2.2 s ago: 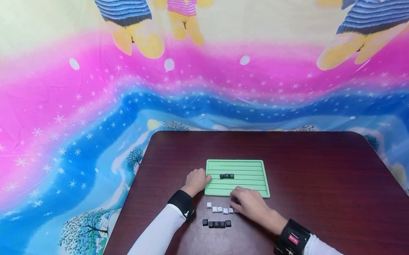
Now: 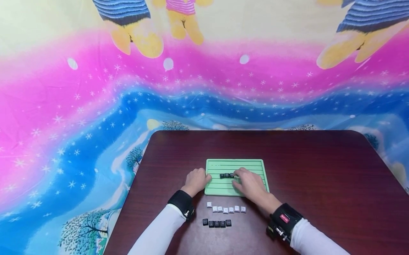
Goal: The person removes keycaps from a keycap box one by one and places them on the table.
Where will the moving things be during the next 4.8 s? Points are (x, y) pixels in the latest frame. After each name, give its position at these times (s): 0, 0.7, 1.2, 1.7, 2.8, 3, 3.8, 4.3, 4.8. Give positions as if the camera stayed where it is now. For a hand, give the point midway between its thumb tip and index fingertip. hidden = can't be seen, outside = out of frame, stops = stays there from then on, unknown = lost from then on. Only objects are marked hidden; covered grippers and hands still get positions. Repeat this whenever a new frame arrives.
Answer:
black keycap: (231, 176) (231, 176) (232, 176) (232, 175) (232, 175) (231, 176) (231, 180) (231, 182) (233, 187)
right hand: (235, 179) (234, 176) (234, 176) (234, 176) (233, 177) (233, 178) (234, 182) (234, 185) (234, 189)

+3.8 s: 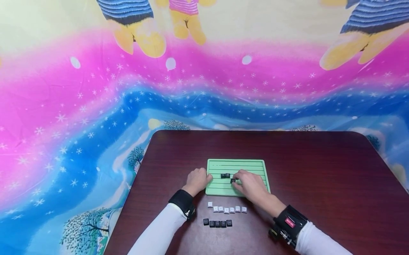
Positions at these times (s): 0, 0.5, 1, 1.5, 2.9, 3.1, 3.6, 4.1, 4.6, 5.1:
black keycap: (233, 181) (233, 183) (234, 187) (233, 192) (234, 212) (234, 215) (235, 220) stops
right hand: (235, 182) (235, 185) (235, 189) (236, 194) (236, 214) (236, 217) (236, 221) (237, 222) (237, 221) (235, 212)

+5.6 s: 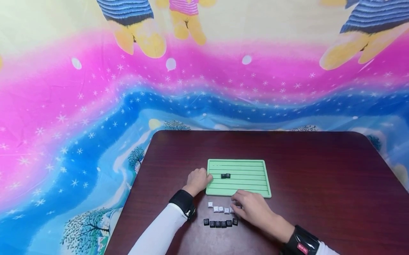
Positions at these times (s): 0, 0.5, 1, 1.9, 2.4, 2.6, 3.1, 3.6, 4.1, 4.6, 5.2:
right hand: (234, 204) (233, 195) (233, 189) (233, 183) (234, 180) (234, 179) (232, 177) stops

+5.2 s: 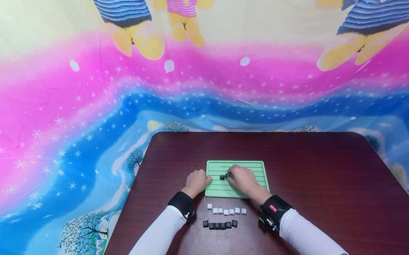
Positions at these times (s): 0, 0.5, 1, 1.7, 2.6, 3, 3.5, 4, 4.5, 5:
black keycap: (228, 176) (228, 177) (228, 179) (227, 184) (229, 186) (229, 188) (229, 190) (231, 194) (232, 201) (235, 208)
right hand: (231, 177) (230, 178) (231, 181) (229, 186) (232, 188) (232, 190) (232, 192) (234, 196) (235, 202) (239, 209)

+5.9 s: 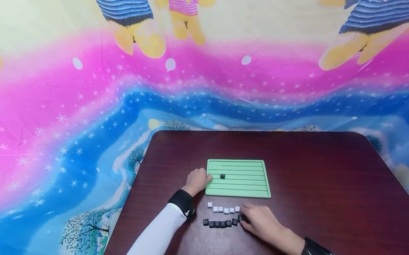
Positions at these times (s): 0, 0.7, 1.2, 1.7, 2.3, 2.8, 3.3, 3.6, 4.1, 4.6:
right hand: (244, 220) (246, 223) (246, 224) (244, 219) (242, 206) (242, 197) (240, 191) (238, 189) (236, 187) (234, 185)

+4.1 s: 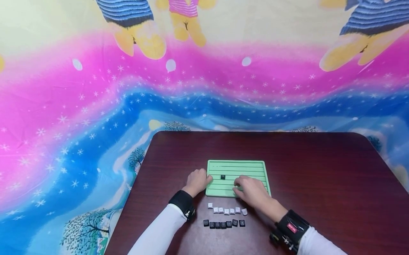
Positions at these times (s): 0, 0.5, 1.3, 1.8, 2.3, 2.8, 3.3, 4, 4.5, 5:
right hand: (236, 188) (234, 186) (230, 183) (228, 180) (225, 179) (225, 178) (224, 179) (226, 179) (227, 179) (229, 180)

